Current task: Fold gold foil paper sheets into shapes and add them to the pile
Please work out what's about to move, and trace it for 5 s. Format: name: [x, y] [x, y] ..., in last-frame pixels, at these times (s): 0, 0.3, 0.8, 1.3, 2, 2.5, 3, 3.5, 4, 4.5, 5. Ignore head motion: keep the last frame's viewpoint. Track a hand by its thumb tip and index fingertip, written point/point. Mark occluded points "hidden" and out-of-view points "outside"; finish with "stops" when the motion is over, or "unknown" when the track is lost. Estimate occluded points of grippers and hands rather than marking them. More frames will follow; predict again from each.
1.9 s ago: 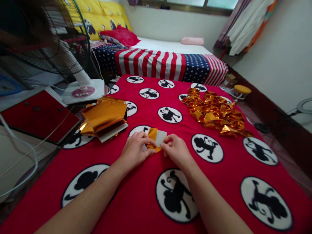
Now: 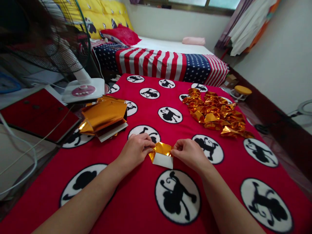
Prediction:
folded gold foil paper sheet: [162, 155] [162, 154] [158, 155] stops
left hand: [153, 149]/[157, 147] [153, 149]/[157, 148] [151, 148]/[156, 146] [152, 149]/[156, 147] [153, 147]/[157, 148] [151, 147]/[156, 147] [153, 148]/[155, 150] [154, 149]/[155, 152] [155, 151]/[153, 154] [153, 149]/[155, 152] [154, 149]/[156, 152]
right hand: [174, 152]/[176, 154] [171, 146]/[171, 142] [162, 149]/[161, 148] [161, 149]/[161, 148] [160, 149]/[161, 148] [150, 158]/[160, 147] [162, 149]/[160, 147] [161, 149]/[161, 147] [161, 149]/[160, 147] [159, 149]/[160, 147] [162, 145]/[161, 147]

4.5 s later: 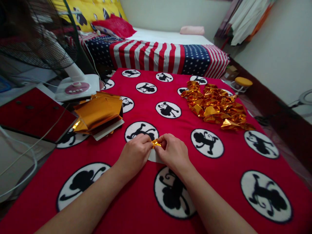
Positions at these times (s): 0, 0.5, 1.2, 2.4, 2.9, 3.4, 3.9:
right hand: [158, 145]/[159, 143] [161, 141]/[160, 143] [160, 139]/[160, 142] [158, 145]/[159, 144] [159, 145]/[159, 143] [156, 141]/[159, 139] [159, 143]/[158, 144]

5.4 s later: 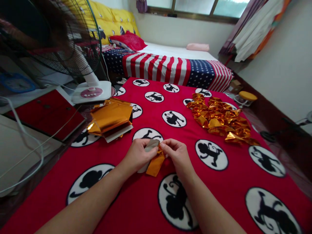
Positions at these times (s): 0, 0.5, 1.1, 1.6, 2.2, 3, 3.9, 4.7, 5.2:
folded gold foil paper sheet: [155, 159] [156, 161] [157, 164] [152, 153] [152, 154] [153, 161] [162, 151] [158, 146] [158, 146]
left hand: [160, 148]/[157, 153] [162, 149]/[157, 154] [163, 151]/[160, 154] [159, 143]/[156, 143] [159, 144]/[151, 130] [160, 145]/[156, 146] [156, 143]/[155, 146] [149, 149]/[156, 150] [146, 152]/[152, 147]
right hand: [160, 144]/[161, 148] [162, 143]/[162, 147] [167, 139]/[166, 149] [162, 142]/[162, 151] [160, 142]/[162, 153] [158, 147]/[160, 156] [170, 140]/[169, 139] [161, 158]/[153, 148] [156, 159]/[158, 152]

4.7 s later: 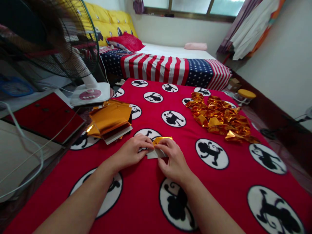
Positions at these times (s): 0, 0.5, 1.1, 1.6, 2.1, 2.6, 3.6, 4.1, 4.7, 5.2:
left hand: [149, 150]/[156, 150] [146, 153]/[152, 148] [151, 148]/[154, 149] [152, 148]/[152, 148] [152, 148]/[153, 148] [152, 148]/[155, 147] [149, 141]/[149, 142] [152, 146]/[152, 145] [156, 152]/[154, 147] [156, 153]/[154, 146]
right hand: [161, 158]/[153, 148] [157, 159]/[158, 152] [156, 152]/[157, 153] [158, 150]/[158, 154] [158, 150]/[158, 154] [159, 150]/[159, 152] [158, 150]/[155, 147] stops

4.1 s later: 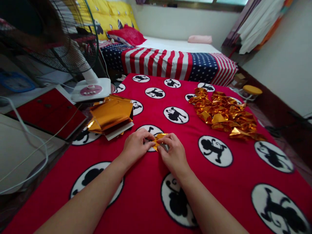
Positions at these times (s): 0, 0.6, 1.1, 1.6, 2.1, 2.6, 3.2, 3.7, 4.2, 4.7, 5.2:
folded gold foil paper sheet: [158, 140] [157, 142] [157, 142] [158, 143] [159, 144] [164, 143] [164, 149] [162, 153] stops
left hand: [154, 143]/[154, 141] [158, 148]/[155, 143] [158, 149]/[156, 143] [153, 142]/[156, 142] [153, 143]/[155, 143] [154, 142]/[155, 141] [154, 140]/[154, 138] [158, 141]/[158, 140] [158, 141]/[158, 139] [157, 140]/[157, 140] [159, 144]/[155, 140]
right hand: [159, 145]/[157, 142] [160, 144]/[157, 142] [160, 144]/[157, 142] [159, 144]/[157, 142] [163, 141]/[160, 140] [174, 135]/[172, 130] [178, 145]/[173, 145] [165, 137]/[169, 141] [166, 138]/[168, 141] [166, 141]/[169, 141] [167, 142]/[169, 141]

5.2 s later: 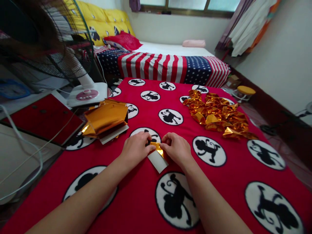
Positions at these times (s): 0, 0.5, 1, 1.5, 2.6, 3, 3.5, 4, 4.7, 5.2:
folded gold foil paper sheet: [158, 157] [155, 148] [156, 139] stops
left hand: [154, 146]/[150, 142] [152, 137]/[152, 136] [157, 130]/[155, 127] [157, 136]/[159, 139] [151, 150]/[155, 151] [151, 149]/[154, 152] [150, 149]/[154, 153] [152, 149]/[153, 153] [153, 150]/[153, 151] [154, 150]/[157, 150]
right hand: [162, 144]/[163, 143] [165, 145]/[162, 141] [169, 145]/[159, 138] [163, 144]/[156, 147] [159, 148]/[158, 149] [159, 148]/[159, 151] [159, 148]/[158, 149] [158, 147]/[158, 149] [158, 147]/[157, 148] [161, 147]/[162, 148]

